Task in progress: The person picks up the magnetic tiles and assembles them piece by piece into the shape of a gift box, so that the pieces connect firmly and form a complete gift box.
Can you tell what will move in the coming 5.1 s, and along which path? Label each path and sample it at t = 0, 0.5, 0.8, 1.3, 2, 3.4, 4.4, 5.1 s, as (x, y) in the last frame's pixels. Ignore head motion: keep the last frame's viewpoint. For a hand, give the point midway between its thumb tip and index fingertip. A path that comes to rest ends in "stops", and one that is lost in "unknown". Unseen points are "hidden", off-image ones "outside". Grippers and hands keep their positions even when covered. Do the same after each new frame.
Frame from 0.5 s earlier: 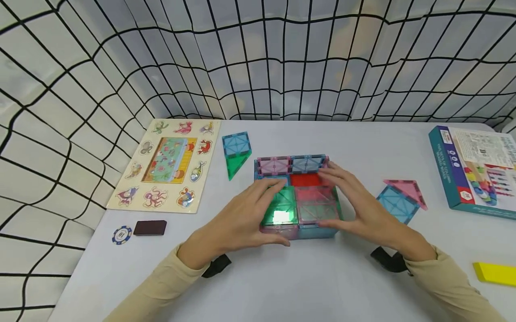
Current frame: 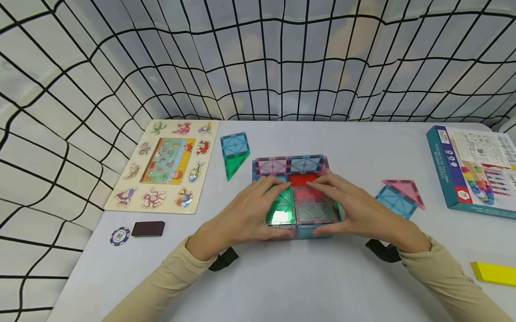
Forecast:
blue square magnetic tile: (397, 202) (397, 202) (397, 202) (395, 209) (396, 197) (306, 164) (310, 165) (314, 171)
left hand: (282, 209) (282, 209) (266, 192) (245, 175) (246, 171) (267, 149) (280, 158) (284, 170)
right hand: (300, 208) (307, 197) (361, 184) (374, 211) (379, 196) (303, 157) (315, 155) (313, 159)

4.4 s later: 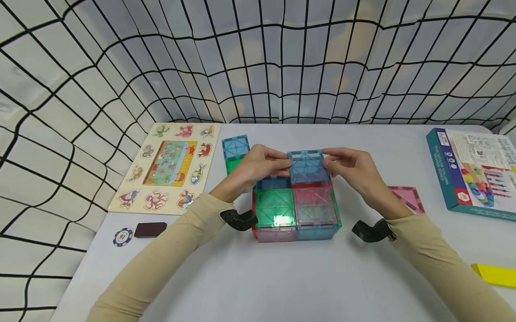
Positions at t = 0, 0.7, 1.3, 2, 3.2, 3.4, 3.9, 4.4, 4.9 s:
left hand: (280, 160) (285, 172) (284, 165) (285, 172) (286, 176) (285, 175) (285, 179) (283, 177) (228, 139)

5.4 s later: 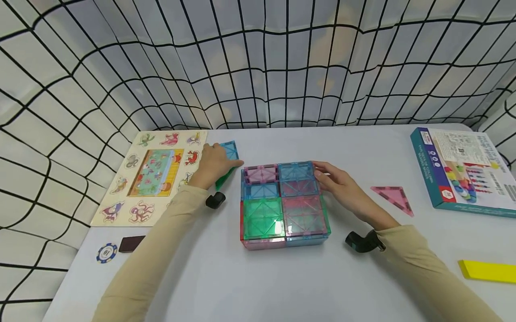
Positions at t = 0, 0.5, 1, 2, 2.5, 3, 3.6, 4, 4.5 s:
multicolored magnetic tile box: (284, 205) (284, 205) (284, 205) (284, 205) (284, 205) (284, 205) (283, 205) (287, 209) (302, 221)
blue square magnetic tile: (298, 179) (298, 179) (298, 179) (298, 179) (298, 179) (298, 179) (296, 179) (305, 185) (328, 224)
blue square magnetic tile: (229, 151) (234, 149) (242, 149) (260, 178) (261, 182) (260, 182) (260, 182) (267, 183) (307, 189)
left hand: (221, 156) (217, 157) (231, 148) (255, 177) (257, 176) (246, 168) (236, 191) (242, 221) (240, 210)
right hand: (302, 168) (302, 168) (302, 168) (302, 168) (301, 168) (297, 165) (280, 165) (299, 172) (334, 226)

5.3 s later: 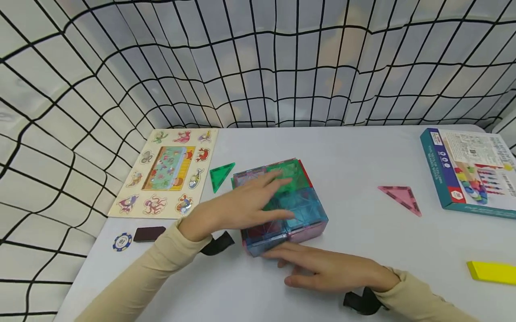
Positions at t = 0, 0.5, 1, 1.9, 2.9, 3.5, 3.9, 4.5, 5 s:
multicolored magnetic tile box: (279, 206) (277, 205) (277, 204) (276, 203) (290, 197) (298, 190) stops
blue square magnetic tile: (264, 232) hidden hidden hidden (269, 205) (278, 197) stops
blue square magnetic tile: (303, 208) (302, 209) (302, 208) (301, 206) (309, 205) (318, 199) stops
pink triangular magnetic tile: (402, 197) (402, 197) (402, 197) (402, 197) (402, 197) (402, 197) (398, 191) (398, 193) (391, 194)
left hand: (281, 195) (291, 209) (291, 209) (290, 204) (246, 174) (248, 166) (217, 168) (227, 167) (256, 183)
right hand: (264, 269) (304, 244) (303, 250) (304, 239) (313, 179) (331, 171) (374, 187) (385, 192) (380, 188)

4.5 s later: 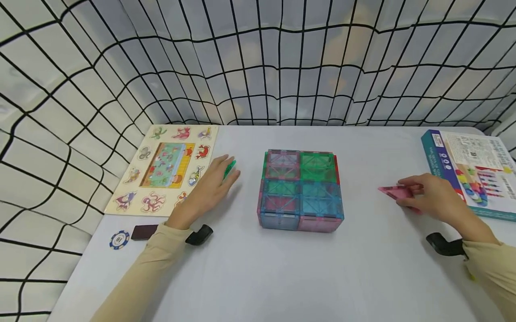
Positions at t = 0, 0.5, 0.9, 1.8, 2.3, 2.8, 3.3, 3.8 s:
pink triangular magnetic tile: (401, 194) (394, 195) (334, 172) (323, 174) stops
green triangular magnetic tile: (230, 168) (220, 172) (220, 172) (226, 169) (227, 172) (232, 179) (243, 182) (237, 175)
left hand: (228, 165) (258, 182) (258, 184) (229, 167) (218, 174) (223, 178) (233, 181) (225, 177)
right hand: (386, 193) (382, 189) (330, 168) (316, 181) stops

